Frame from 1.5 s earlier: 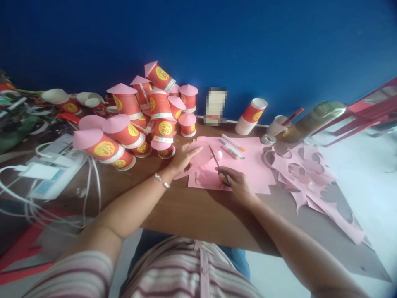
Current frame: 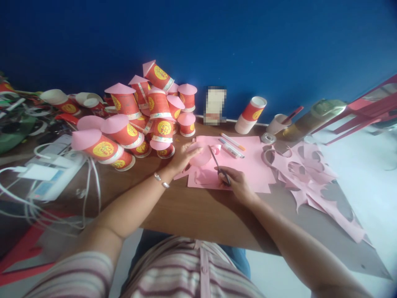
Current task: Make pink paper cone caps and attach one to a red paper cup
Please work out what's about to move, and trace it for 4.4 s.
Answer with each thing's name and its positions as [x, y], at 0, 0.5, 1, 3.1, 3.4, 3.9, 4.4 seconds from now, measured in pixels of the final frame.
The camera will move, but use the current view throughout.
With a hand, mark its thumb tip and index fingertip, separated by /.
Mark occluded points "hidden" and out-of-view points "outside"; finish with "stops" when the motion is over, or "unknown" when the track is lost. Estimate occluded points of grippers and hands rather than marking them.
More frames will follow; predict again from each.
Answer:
black-handled scissors: [218, 167] [218, 168] [219, 168] [217, 183] stops
pink paper circle: [200, 154] [200, 154] [201, 154] [192, 149] [190, 148] [196, 152] [199, 153]
pink paper offcut: [183, 174] [183, 174] [183, 174] [199, 165] [201, 165] [300, 151] hidden
left hand: [203, 148]/[203, 147] [201, 147]/[201, 145] [202, 148]/[202, 146] [189, 140]/[189, 142] [188, 139]/[189, 140] [195, 143]/[196, 144] [198, 145]/[200, 144]
right hand: [218, 173]/[213, 170] [218, 173]/[213, 170] [219, 173]/[214, 170] [209, 166]/[206, 166] [214, 161]/[212, 165] [310, 158]/[308, 162] unknown

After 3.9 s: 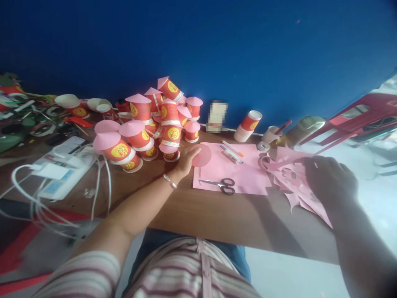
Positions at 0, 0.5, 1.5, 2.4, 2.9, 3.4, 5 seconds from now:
black-handled scissors: [220, 185] [220, 185] [229, 165] [221, 162] [221, 163] [221, 164] [226, 160]
pink paper circle: [201, 156] [203, 157] [206, 154] [208, 159] [205, 155] stops
left hand: [201, 148]/[201, 149] [204, 149]/[204, 149] [207, 152]/[205, 147] [212, 157]/[210, 155] [205, 152]/[205, 149] stops

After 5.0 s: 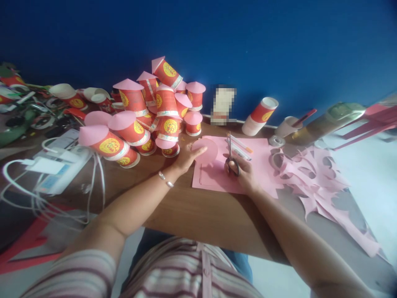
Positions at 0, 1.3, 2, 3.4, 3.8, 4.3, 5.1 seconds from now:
black-handled scissors: [230, 158] [233, 156] [235, 154] [231, 163] [222, 166] [224, 165] [220, 167]
pink paper circle: [205, 151] [214, 157] [214, 148] [203, 145] [205, 148] [208, 152] [204, 145]
left hand: [207, 147]/[207, 146] [210, 150]/[207, 156] [210, 152]/[208, 152] [210, 147]/[203, 142] [211, 148]/[205, 145] [211, 150]/[210, 152] [205, 144]/[203, 145]
right hand: [228, 160]/[223, 157] [224, 163]/[227, 156] [228, 159]/[228, 154] [223, 166]/[224, 158] [215, 174]/[215, 166] [217, 171]/[217, 165] [214, 177]/[213, 170]

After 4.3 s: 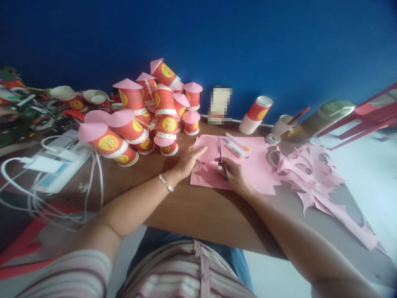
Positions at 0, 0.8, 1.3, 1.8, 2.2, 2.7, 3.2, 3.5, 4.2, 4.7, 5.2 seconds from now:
black-handled scissors: [221, 161] [217, 164] [217, 164] [216, 164] [216, 163] [217, 164] [217, 164] [217, 164] [219, 166] [222, 169] [221, 171]
pink paper circle: [206, 149] [202, 142] [204, 144] [203, 145] [203, 144] [204, 144] [204, 146] [204, 145] [200, 142] [200, 141] [208, 150]
left hand: [208, 146]/[207, 149] [202, 141]/[201, 143] [205, 143]/[203, 146] [204, 143]/[203, 144] [204, 143]/[204, 141] [204, 143]/[205, 142] [204, 144]/[205, 144] [204, 144]/[205, 144] [199, 139]/[199, 139] [201, 141]/[200, 141] [209, 151]/[211, 147]
right hand: [215, 167]/[214, 162] [212, 173]/[211, 167] [214, 172]/[211, 166] [213, 173]/[210, 167] [214, 172]/[211, 167] [213, 172]/[211, 166] [213, 172]/[211, 166] [214, 172]/[210, 166] [220, 169]/[219, 164] [231, 174]/[228, 172] [216, 147]/[218, 152]

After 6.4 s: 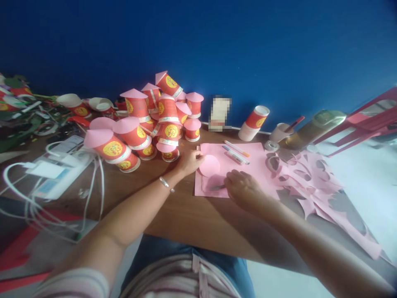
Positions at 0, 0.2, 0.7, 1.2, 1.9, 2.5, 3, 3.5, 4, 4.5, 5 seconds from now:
black-handled scissors: [224, 186] [227, 191] [233, 192] stops
pink paper circle: [209, 166] [210, 167] [214, 166] [210, 165] [215, 171] [217, 168] [217, 167] [220, 166] [220, 167] [217, 163] [214, 165]
left hand: [205, 157]/[201, 163] [207, 158]/[204, 162] [212, 155]/[207, 161] [212, 157]/[209, 160] [220, 166]/[213, 169] [217, 165]/[218, 164] [214, 162]/[212, 163] [213, 160]/[209, 163] [213, 160]/[209, 161] [209, 156]/[204, 160] [208, 161]/[203, 163]
right hand: [232, 186]/[229, 187] [236, 192]/[232, 193] [219, 166]/[223, 171] [214, 168]/[219, 173] [218, 167]/[222, 164] [224, 164]/[225, 157] [223, 165]/[224, 157] [227, 162]/[229, 154] [229, 160]/[228, 154] [228, 160]/[225, 161] [227, 160]/[229, 167]

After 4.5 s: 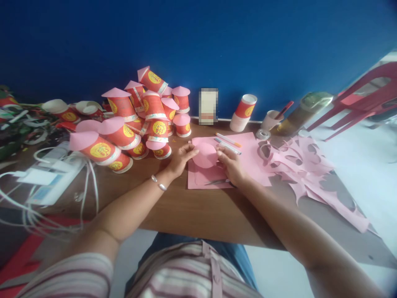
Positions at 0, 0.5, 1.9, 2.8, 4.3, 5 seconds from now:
pink paper circle: [206, 156] [204, 158] [203, 167] stops
white glue stick: hidden [222, 150] [210, 155] [218, 154] [218, 149] [220, 151]
left hand: [199, 150]/[195, 154] [199, 154]/[194, 157] [207, 158]/[205, 154] [210, 160]/[206, 157] [217, 151]/[216, 149] [214, 162]/[212, 150]
right hand: [217, 151]/[215, 154] [217, 152]/[221, 159] [213, 155]/[212, 154] [216, 152]/[215, 152] [227, 145]/[227, 155] [223, 148]/[223, 150]

